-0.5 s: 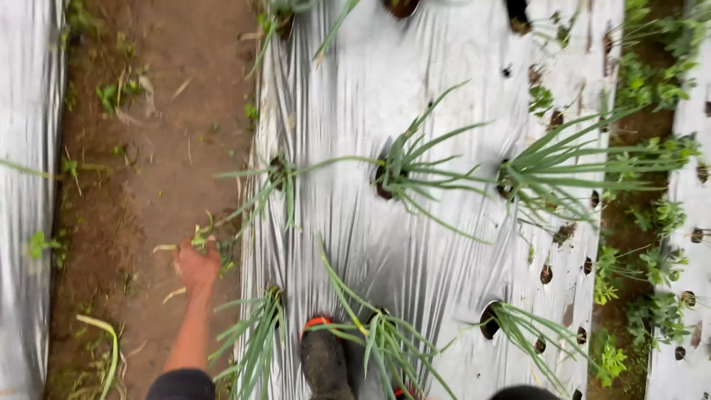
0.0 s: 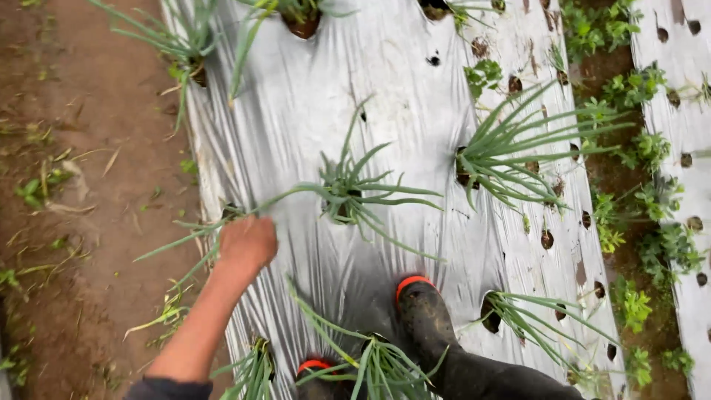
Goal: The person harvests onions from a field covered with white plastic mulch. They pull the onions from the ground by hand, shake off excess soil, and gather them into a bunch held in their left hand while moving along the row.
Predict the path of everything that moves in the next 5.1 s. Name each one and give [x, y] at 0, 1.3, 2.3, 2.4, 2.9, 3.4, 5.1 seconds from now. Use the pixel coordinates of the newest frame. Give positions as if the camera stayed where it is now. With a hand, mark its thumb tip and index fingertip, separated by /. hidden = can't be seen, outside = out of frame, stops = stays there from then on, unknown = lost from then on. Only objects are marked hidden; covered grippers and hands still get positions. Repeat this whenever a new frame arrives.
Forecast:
small green onion leaf tip: [433, 259] [405, 214] [440, 233] [439, 239] [449, 237] [412, 234] hidden
left hand: [265, 241]/[263, 249] [318, 220]/[312, 223] [430, 227]/[432, 242] [424, 229]/[423, 249] [448, 233]/[441, 236] [402, 229]/[402, 238] outside

